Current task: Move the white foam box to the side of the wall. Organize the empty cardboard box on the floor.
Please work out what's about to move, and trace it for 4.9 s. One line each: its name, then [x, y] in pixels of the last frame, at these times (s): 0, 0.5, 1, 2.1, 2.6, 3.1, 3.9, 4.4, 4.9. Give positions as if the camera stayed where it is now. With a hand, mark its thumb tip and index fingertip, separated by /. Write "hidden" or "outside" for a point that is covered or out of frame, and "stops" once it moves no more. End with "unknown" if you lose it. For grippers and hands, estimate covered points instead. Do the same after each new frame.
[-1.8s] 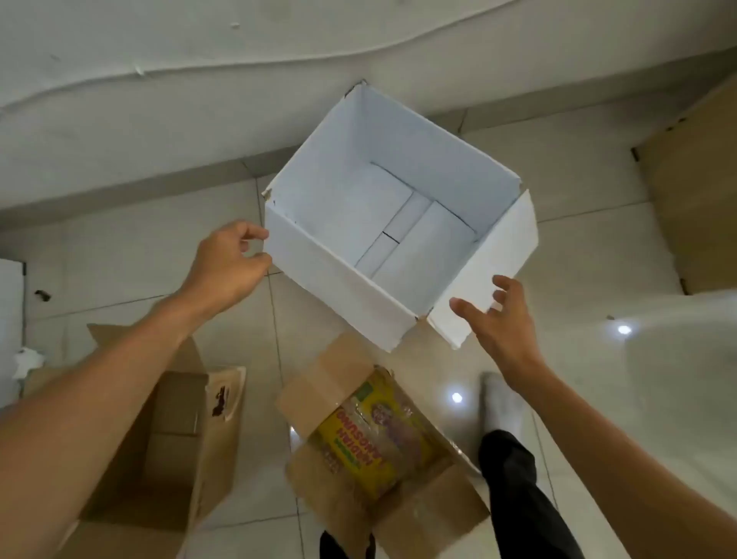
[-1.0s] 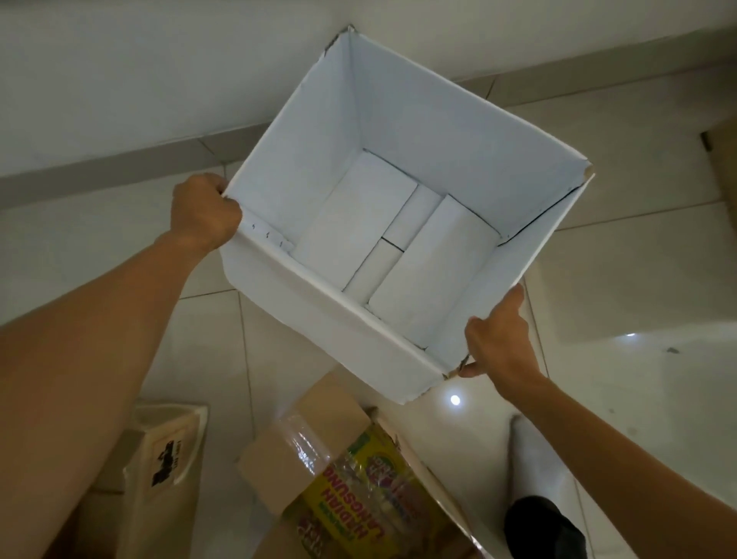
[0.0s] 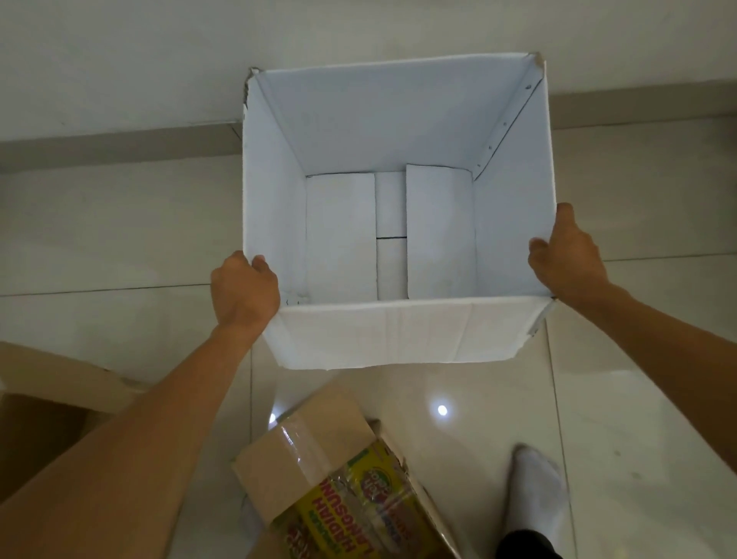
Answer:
large white box: [394, 207] [393, 201] [393, 180] stops
plain brown cardboard box: [46, 432] [46, 432] [46, 432] [46, 432] [83, 479] [108, 452] [146, 447] [151, 444] [126, 462]
left hand: [252, 252]/[247, 269] [261, 255]/[249, 270] [191, 365]/[172, 346] outside outside outside outside outside outside
right hand: [538, 240]/[551, 219] [527, 229]/[553, 208] [334, 376]/[346, 338] [38, 550]/[56, 500] [61, 419]/[40, 363] [57, 435]/[80, 417] outside outside outside

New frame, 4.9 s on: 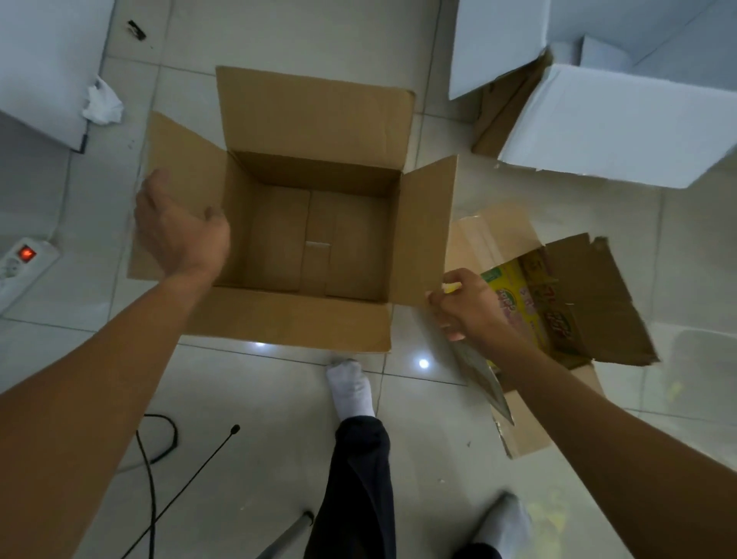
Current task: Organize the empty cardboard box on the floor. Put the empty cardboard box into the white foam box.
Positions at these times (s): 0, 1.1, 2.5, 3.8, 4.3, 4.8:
small cardboard box with yellow print inside: [532, 317] [522, 330] [561, 314] stops
left hand: [212, 209]/[162, 172] [504, 286]/[484, 268] [499, 339]/[447, 308] [507, 319]/[502, 298] [313, 267]/[304, 250] [191, 248]/[110, 219]
right hand: [427, 291]/[437, 283] [555, 426]/[564, 440] [685, 337]/[688, 328] [610, 310]/[619, 287] [443, 268]/[468, 245] [405, 266]/[413, 255]

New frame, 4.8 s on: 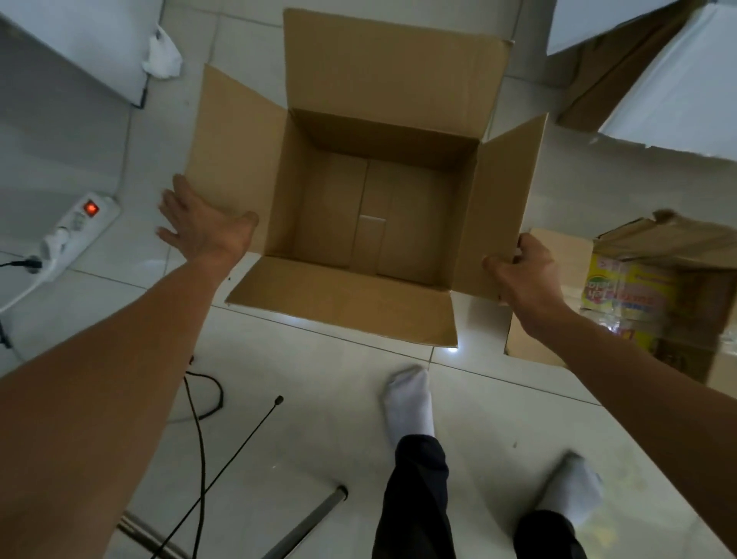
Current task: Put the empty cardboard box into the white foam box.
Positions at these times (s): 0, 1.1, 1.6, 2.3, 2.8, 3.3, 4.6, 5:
plain brown cardboard box: [371, 202] [385, 194] [633, 184] hidden outside outside outside outside
left hand: [253, 215]/[175, 178] [234, 177]/[236, 224] [430, 151]/[449, 268] unknown
right hand: [486, 254]/[496, 241] [537, 215]/[529, 230] outside unknown

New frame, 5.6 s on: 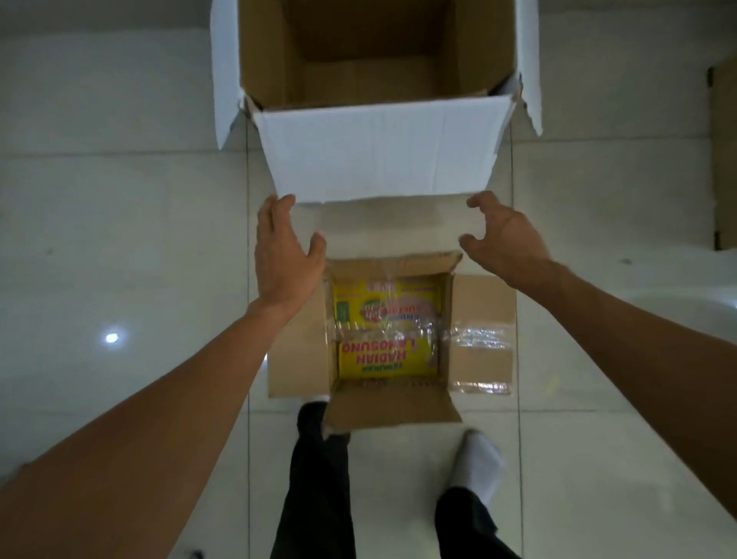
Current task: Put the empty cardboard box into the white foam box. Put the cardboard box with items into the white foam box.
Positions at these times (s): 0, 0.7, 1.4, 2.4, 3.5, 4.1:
small cardboard box with yellow print inside: [388, 332] [390, 330] [388, 332] outside outside [361, 38]
left hand: [318, 231]/[292, 195] [319, 344]/[272, 329] [299, 352]/[283, 350] outside outside [293, 32]/[276, 5]
right hand: [462, 234]/[471, 200] [480, 354]/[508, 322] [485, 350]/[488, 336] outside outside [446, 12]/outside

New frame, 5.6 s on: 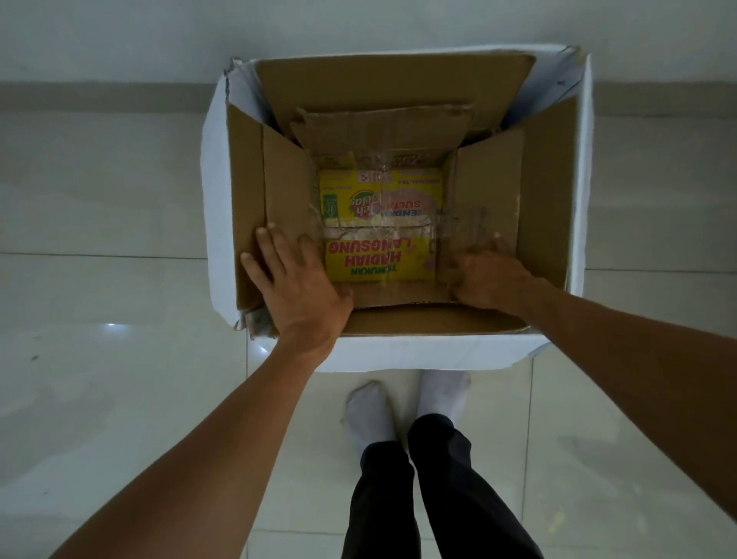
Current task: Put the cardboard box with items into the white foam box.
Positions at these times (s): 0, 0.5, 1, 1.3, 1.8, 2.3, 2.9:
large white box: [401, 213] [396, 216] [398, 214] [409, 229] [533, 278] [685, 299] outside
plain brown cardboard box: [397, 196] [394, 198] [394, 196] [408, 211] [532, 261] [697, 281] outside
small cardboard box with yellow print inside: [383, 219] [385, 223] [385, 227] [397, 244] [532, 298] [712, 332] outside
left hand: [345, 287]/[303, 239] [281, 263]/[223, 216] [261, 252]/[256, 246] [273, 266]/[277, 265] [411, 314]/[407, 313] [600, 339]/[581, 331] [666, 338]/[647, 313]
right hand: [447, 287]/[445, 264] [543, 272]/[593, 226] [526, 272]/[539, 257] [547, 281]/[558, 266] [677, 348]/[681, 328] outside outside

